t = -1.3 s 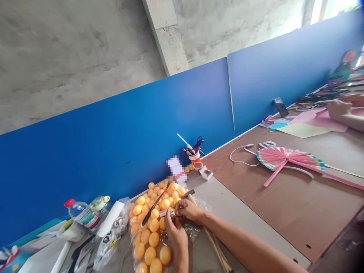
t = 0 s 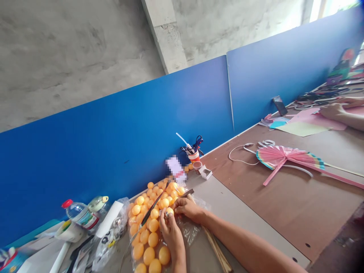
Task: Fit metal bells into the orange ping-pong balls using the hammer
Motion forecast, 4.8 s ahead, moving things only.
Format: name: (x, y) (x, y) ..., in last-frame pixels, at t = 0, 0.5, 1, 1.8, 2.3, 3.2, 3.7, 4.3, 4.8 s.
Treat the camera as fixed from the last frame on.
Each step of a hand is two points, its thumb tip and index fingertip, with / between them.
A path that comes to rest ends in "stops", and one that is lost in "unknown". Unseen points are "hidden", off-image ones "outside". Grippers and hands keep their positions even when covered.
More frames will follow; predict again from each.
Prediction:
orange ping-pong ball with shiny metal fitting: (169, 213) (162, 217) (164, 216) (168, 213) stops
left hand: (168, 211)/(164, 207) (159, 216)/(157, 209) (161, 214)/(158, 208) unknown
right hand: (175, 213)/(174, 211) (174, 226)/(172, 225) (177, 222)/(174, 220) (177, 201)/(178, 202) (176, 204)/(176, 203) (173, 213)/(175, 213) stops

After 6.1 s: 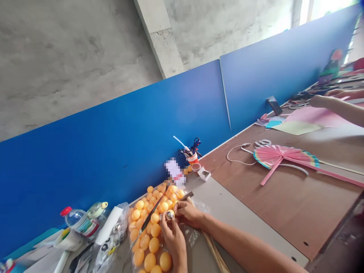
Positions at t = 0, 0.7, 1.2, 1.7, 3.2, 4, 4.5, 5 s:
orange ping-pong ball with shiny metal fitting: (170, 215) (165, 219) (162, 220) (168, 217) (169, 216) (169, 215) (170, 217) (170, 218)
left hand: (172, 216)/(167, 211) (165, 217)/(160, 213) (161, 218)/(155, 215) (168, 216)/(163, 212) (171, 215)/(166, 210) (171, 216)/(166, 210) (172, 218)/(168, 211) (172, 220)/(168, 212)
right hand: (174, 216)/(176, 212) (176, 216)/(173, 217) (176, 231)/(173, 227) (178, 211)/(175, 214) (173, 214)/(174, 214) (172, 214)/(175, 214) (173, 217)/(176, 217) unknown

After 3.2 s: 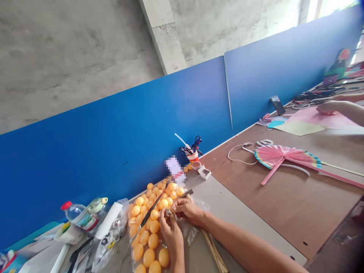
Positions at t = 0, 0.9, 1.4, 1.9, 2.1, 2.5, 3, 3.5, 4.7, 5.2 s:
orange ping-pong ball with shiny metal fitting: (168, 212) (169, 212) (169, 213) (169, 214) (169, 213) (170, 213) (168, 212) (168, 212) (174, 215) (182, 217)
wooden-handled hammer: (205, 232) (205, 232) (205, 232) (205, 232) (205, 232) (205, 232) (205, 232) (205, 232) (209, 236) (224, 220)
left hand: (170, 212)/(166, 207) (170, 213)/(166, 207) (171, 215)/(167, 208) (171, 217)/(168, 209) (171, 216)/(169, 208) (172, 214)/(167, 208) (170, 213)/(165, 207) (169, 212)/(164, 206) (178, 212)/(170, 207) (185, 216)/(180, 209)

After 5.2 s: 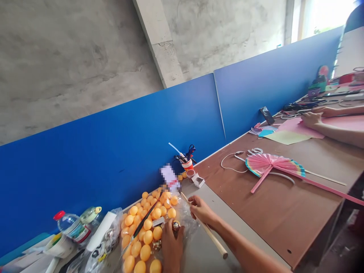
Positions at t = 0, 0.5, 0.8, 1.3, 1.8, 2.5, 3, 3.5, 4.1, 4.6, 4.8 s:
wooden-handled hammer: (204, 225) (202, 224) (203, 223) (203, 224) (203, 224) (201, 236) (201, 241) (203, 238) (202, 239) (204, 244) (203, 240)
left hand: (178, 226)/(173, 219) (179, 230)/(174, 218) (180, 235)/(175, 219) (174, 227)/(171, 219) (177, 231)/(173, 219) (172, 227)/(169, 219) stops
right hand: (191, 210)/(187, 203) (190, 214)/(180, 200) (190, 212)/(181, 201) (190, 211)/(182, 201) (188, 212)/(180, 202) (186, 231)/(175, 220) (191, 235)/(179, 228) (190, 232)/(183, 228) (191, 236)/(187, 233) (192, 240)/(190, 238) (190, 234)/(185, 232)

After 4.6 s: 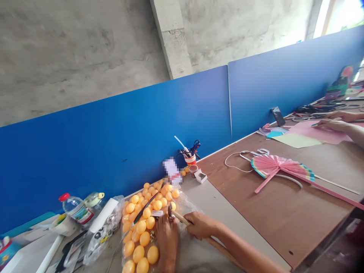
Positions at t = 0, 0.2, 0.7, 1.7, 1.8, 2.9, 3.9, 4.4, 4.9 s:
right hand: (192, 231)/(190, 229) (190, 226)/(185, 223) (190, 228)/(185, 224) unknown

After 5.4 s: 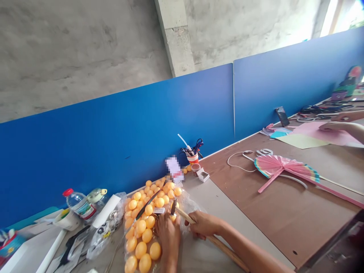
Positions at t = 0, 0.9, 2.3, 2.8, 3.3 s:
wooden-handled hammer: (208, 237) (209, 234) (209, 220) (209, 220) (207, 223)
left hand: (173, 217)/(169, 211) (173, 216)/(170, 209) (175, 216)/(170, 208) (175, 216)/(175, 208) (175, 212)/(170, 203)
right hand: (192, 232)/(186, 228) (191, 229)/(186, 225) (194, 209)/(193, 208) (196, 210)/(194, 206) (195, 211)/(193, 209)

